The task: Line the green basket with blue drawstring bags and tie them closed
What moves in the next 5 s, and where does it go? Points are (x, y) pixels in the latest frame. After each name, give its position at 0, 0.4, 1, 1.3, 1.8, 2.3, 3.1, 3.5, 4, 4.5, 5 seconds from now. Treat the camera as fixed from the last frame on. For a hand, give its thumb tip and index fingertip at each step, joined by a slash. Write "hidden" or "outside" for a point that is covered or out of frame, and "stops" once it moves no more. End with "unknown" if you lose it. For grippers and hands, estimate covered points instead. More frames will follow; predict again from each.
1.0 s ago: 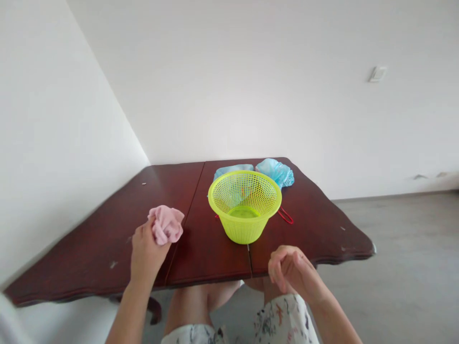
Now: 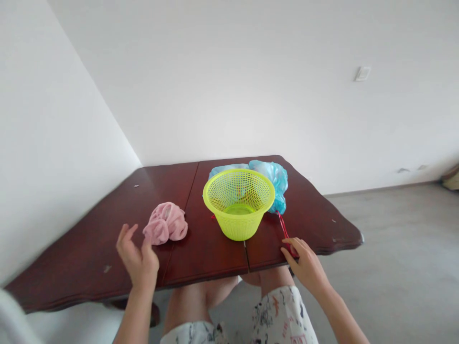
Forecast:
blue drawstring bag: (273, 183) (284, 206) (285, 211) (284, 210) (284, 215) (287, 224) (289, 220) (289, 218) (294, 227) (294, 216) (291, 223)
left hand: (148, 237)/(137, 226) (207, 274)/(215, 281) (278, 255)/(275, 254) (278, 250)/(271, 246) (265, 247)/(264, 245) (246, 244)/(247, 249) (264, 247)/(267, 243) (251, 257)/(256, 233) (281, 282)/(292, 269) (271, 242)/(263, 214) (277, 242)/(273, 228)
right hand: (283, 249)/(282, 245) (302, 229)/(309, 227) (280, 246)/(285, 235) (278, 245)/(280, 245) (291, 228)/(291, 242) unknown

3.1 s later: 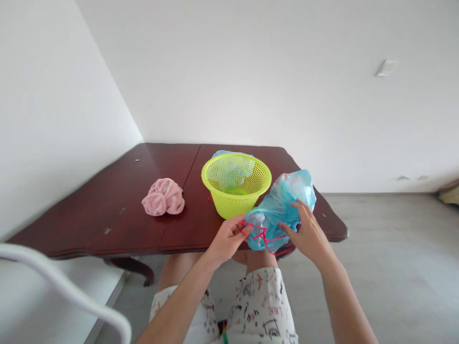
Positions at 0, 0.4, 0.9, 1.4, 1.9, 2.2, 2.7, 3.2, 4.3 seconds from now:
left hand: (254, 227)/(257, 225) (241, 235)/(248, 215) (266, 258)/(277, 249) (262, 225)/(258, 199) (267, 226)/(265, 214) (267, 215)/(275, 212) (263, 216)/(264, 207) (273, 225)/(276, 220) (256, 234)/(262, 235)
right hand: (282, 223)/(288, 205) (291, 223)/(288, 215) (293, 208)/(293, 204) (316, 208)/(308, 198) (295, 211)/(298, 199) (269, 246)/(271, 209) (284, 219)/(287, 229) (279, 206)/(289, 221) (306, 198)/(311, 210)

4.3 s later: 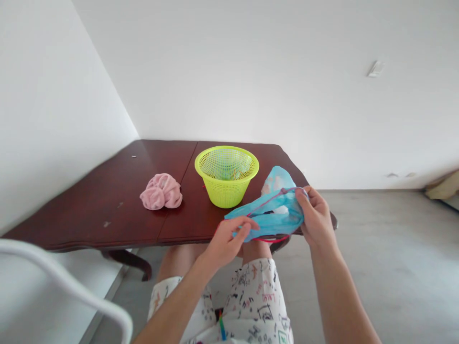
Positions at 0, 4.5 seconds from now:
blue drawstring bag: (274, 206) (282, 199)
left hand: (250, 222)/(256, 224) (190, 168)/(187, 162)
right hand: (296, 188)/(301, 199) (277, 199)/(279, 190)

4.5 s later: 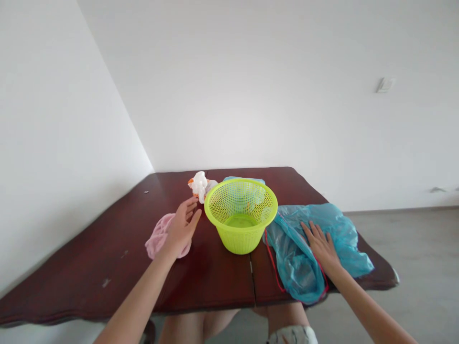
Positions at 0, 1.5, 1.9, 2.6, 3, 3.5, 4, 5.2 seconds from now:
blue drawstring bag: (315, 247) (345, 252) stops
blue drawstring bag: (244, 186) hidden (320, 180) (308, 246) (303, 248) (298, 253) (287, 253) (298, 265)
left hand: (201, 209)/(197, 201) (177, 270)/(180, 271) (202, 283)/(205, 289) (305, 265)/(298, 254) (295, 282)/(294, 275) (265, 264)/(263, 267) (264, 271)/(256, 264) (252, 287)/(252, 284)

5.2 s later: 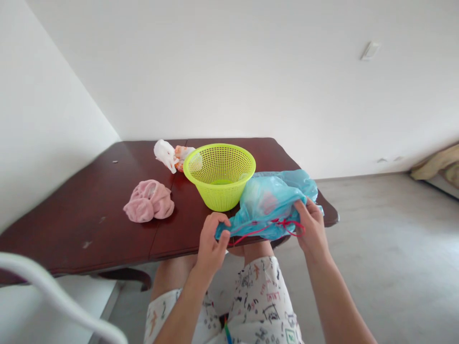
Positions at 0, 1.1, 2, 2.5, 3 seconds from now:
blue drawstring bag: (267, 208) (255, 217) (252, 226) (253, 226) (259, 226)
left hand: (229, 228)/(230, 228) (211, 214)/(211, 210) (205, 205)/(198, 217) (190, 201)/(195, 203) (177, 207)/(180, 210)
right hand: (292, 196)/(291, 202) (293, 213)/(298, 211) (284, 225)/(300, 230) (293, 211)/(296, 219) (315, 200)/(311, 199)

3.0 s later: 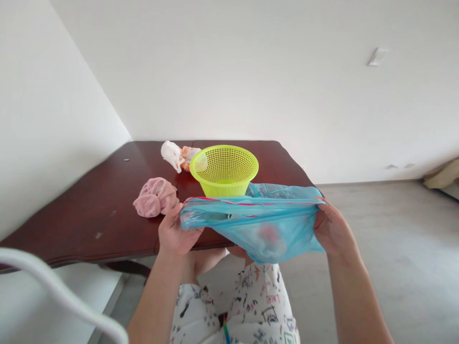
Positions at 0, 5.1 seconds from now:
blue drawstring bag: (260, 225) (283, 206)
left hand: (182, 203)/(185, 205) (74, 102)/(36, 73)
right hand: (315, 202)/(313, 201) (269, 197)/(273, 187)

